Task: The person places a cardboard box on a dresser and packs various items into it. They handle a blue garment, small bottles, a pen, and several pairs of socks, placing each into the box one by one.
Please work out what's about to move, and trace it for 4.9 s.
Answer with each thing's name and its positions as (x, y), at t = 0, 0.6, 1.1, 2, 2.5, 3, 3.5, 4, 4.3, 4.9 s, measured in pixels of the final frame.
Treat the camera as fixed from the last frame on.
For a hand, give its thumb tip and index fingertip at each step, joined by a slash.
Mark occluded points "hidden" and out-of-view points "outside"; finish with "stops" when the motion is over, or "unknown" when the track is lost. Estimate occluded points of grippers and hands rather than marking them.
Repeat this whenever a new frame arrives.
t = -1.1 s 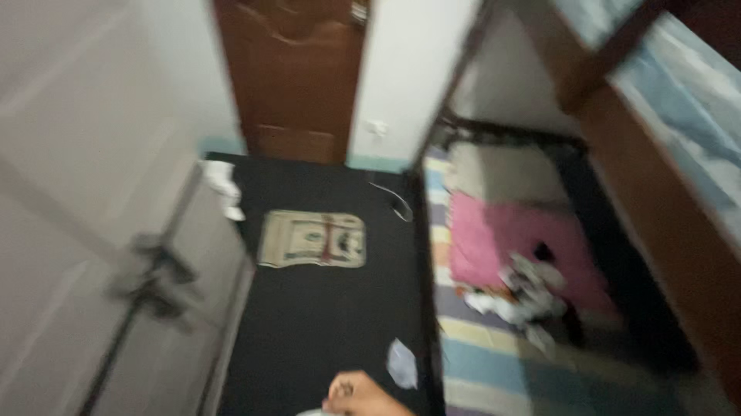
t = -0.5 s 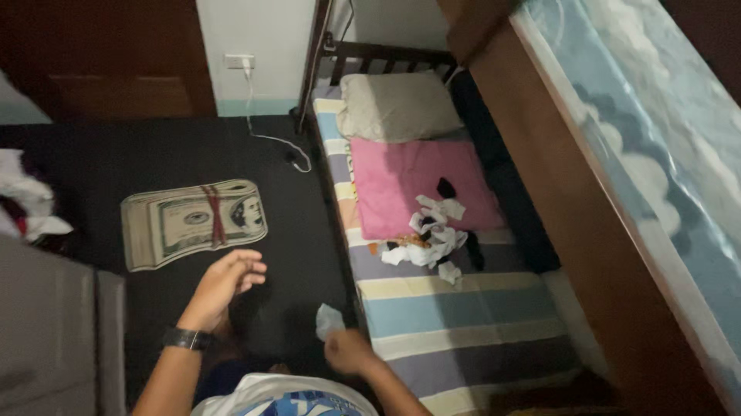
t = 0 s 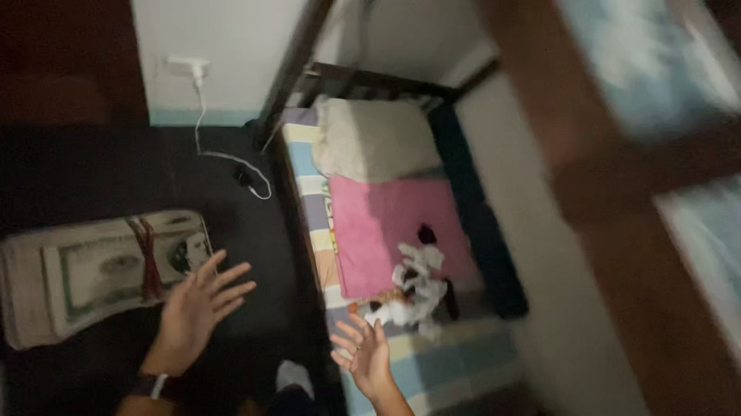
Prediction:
white sock with blue and red logo: hidden hidden hidden (451, 246) (414, 271) (207, 340) outside hidden hidden hidden
white sock with blue and red logo: hidden hidden hidden (463, 251) (413, 291) (245, 302) outside outside hidden hidden
left hand: (192, 256)/(226, 244) (260, 173)/(266, 168) (355, 204)/(360, 206) (261, 273)/(268, 274) (299, 298)/(297, 265) (250, 296)/(275, 286) outside/(114, 409) unknown
right hand: (378, 319)/(352, 315) (405, 246)/(413, 250) (408, 233)/(409, 249) (485, 256)/(484, 265) (430, 263)/(423, 263) (270, 317)/(289, 277) (239, 396)/(212, 385) outside outside unknown

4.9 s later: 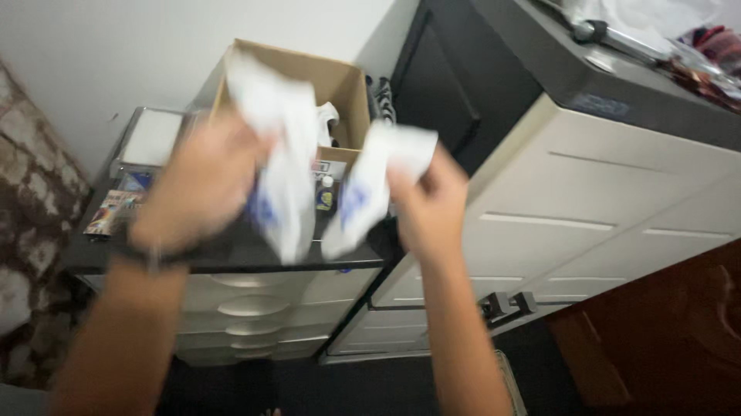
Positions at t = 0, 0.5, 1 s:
white sock with blue and red logo: (281, 156) (288, 137) (270, 97)
white sock with blue and red logo: (370, 183) (338, 119) (304, 84)
left hand: (278, 140)/(298, 143) (301, 113)/(296, 110) (345, 165)/(344, 156)
right hand: (391, 172)/(392, 151) (347, 116)/(355, 111) (360, 172)/(356, 177)

